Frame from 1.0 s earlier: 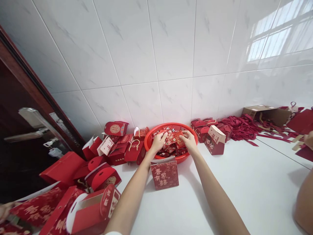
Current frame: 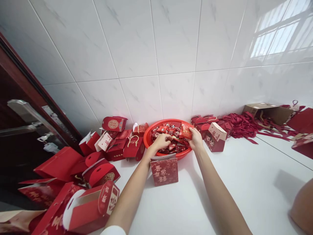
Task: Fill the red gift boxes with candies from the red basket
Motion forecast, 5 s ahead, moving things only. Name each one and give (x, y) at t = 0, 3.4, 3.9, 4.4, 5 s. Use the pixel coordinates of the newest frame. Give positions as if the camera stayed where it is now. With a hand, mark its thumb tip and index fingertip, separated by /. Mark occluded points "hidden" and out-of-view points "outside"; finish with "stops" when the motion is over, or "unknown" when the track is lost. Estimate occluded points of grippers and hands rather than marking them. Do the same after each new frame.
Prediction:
handful of candies with orange-red packet: (186, 133) (179, 136) (180, 135) (180, 135) (183, 132)
right hand: (187, 128)/(190, 128) (177, 134)/(178, 132) (178, 134)/(178, 132) (178, 134)/(178, 131) (181, 129)/(180, 126)

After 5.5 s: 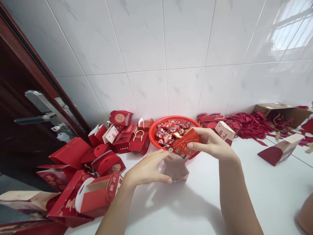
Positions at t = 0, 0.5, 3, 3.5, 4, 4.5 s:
handful of candies with orange-red packet: (186, 144) (175, 152) hidden hidden hidden hidden
small wrapped candy: hidden hidden (176, 140) (170, 136) (176, 146) hidden
left hand: (173, 181)/(176, 158) (174, 172)/(176, 149) (180, 141)/(182, 138) (173, 129)/(175, 127) (169, 145)/(171, 146) (168, 152)/(171, 150)
right hand: (187, 145)/(181, 141) (180, 152)/(179, 154) (177, 169)/(175, 164) (190, 131)/(186, 123) (186, 143)/(178, 145) (186, 146)/(177, 147)

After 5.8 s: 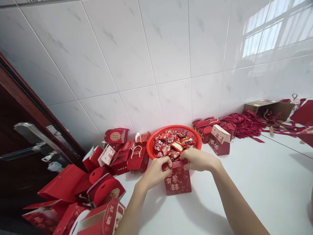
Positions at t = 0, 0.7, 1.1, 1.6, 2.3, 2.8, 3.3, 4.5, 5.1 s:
red floral gift box with gold characters: (177, 179) (177, 178) (177, 179) (177, 178) (189, 180) (211, 146) (214, 142) stops
red gift box with rounded ends and cream label: (100, 221) (100, 221) (100, 221) (100, 221) (100, 221) (100, 221) (100, 221) (151, 207) (183, 195)
left hand: (167, 171)/(170, 170) (174, 170)/(169, 170) (170, 169)/(169, 169) (171, 169)/(172, 167) (176, 168)/(174, 167) (174, 158)/(174, 165) (174, 159)/(174, 161) (146, 206)/(148, 200) (175, 176)/(179, 174)
right hand: (189, 166)/(189, 164) (187, 165)/(189, 165) (188, 164)/(189, 164) (188, 163)/(186, 168) (201, 168)/(207, 173) (220, 140)/(219, 145) (219, 136)/(222, 132) (204, 167)/(201, 167) (192, 188)/(183, 177)

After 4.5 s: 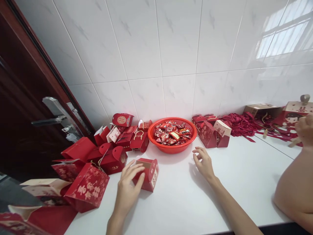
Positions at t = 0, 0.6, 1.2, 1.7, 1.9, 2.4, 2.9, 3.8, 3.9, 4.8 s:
red gift box with rounded ends and cream label: (146, 174) (173, 169) (173, 166) (170, 166) stops
left hand: (143, 172)/(145, 169) (169, 155)/(172, 154) (165, 157)/(170, 153) (161, 143)/(165, 141) (169, 143)/(172, 141) (170, 142)/(174, 139) unknown
right hand: (194, 153)/(192, 153) (181, 165)/(175, 157) (183, 155)/(184, 158) (183, 158)/(182, 155) (186, 157)/(183, 151) (184, 158)/(182, 153) (186, 154)/(184, 152) (179, 128)/(180, 131) (179, 128)/(182, 132) (176, 143)/(177, 137)

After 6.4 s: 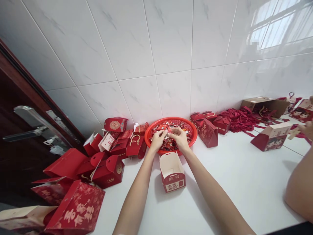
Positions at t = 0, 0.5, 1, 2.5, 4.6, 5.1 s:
handful of red and white wrapped candies: (172, 133) (173, 134) (181, 132) (175, 133) (184, 130) (183, 131)
left hand: (168, 130)/(169, 134) (164, 130)/(166, 130) (170, 144)/(169, 147) (167, 134)/(163, 125) (170, 139)/(168, 143) (169, 133)/(171, 135)
right hand: (167, 133)/(171, 130) (168, 130)/(169, 131) (177, 127)/(177, 128) (173, 128)/(173, 128) (185, 125)/(187, 126) (184, 124)/(186, 127)

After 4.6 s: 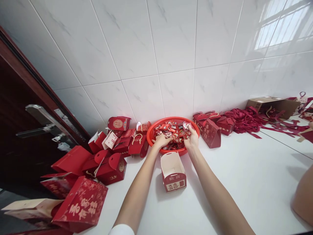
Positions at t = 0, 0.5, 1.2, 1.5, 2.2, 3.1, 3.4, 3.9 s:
handful of red and white wrapped candies: (186, 130) (185, 131) (185, 132) (185, 132) (175, 136) (171, 160) (170, 173) hidden
red wrapped candy: hidden (170, 131) (165, 139) (168, 155) hidden hidden hidden hidden
left hand: (172, 138)/(169, 143) (171, 132)/(173, 134) (168, 139)/(170, 133) (168, 157)/(172, 147) (163, 164)/(168, 157) (163, 165)/(169, 158) (164, 166)/(169, 156) (169, 166)/(174, 155)
right hand: (187, 124)/(189, 126) (186, 124)/(188, 127) (186, 125)/(187, 126) (185, 125)/(187, 126) (171, 133)/(171, 132) (162, 152)/(162, 155) (171, 147)/(173, 150) (178, 173)/(176, 173)

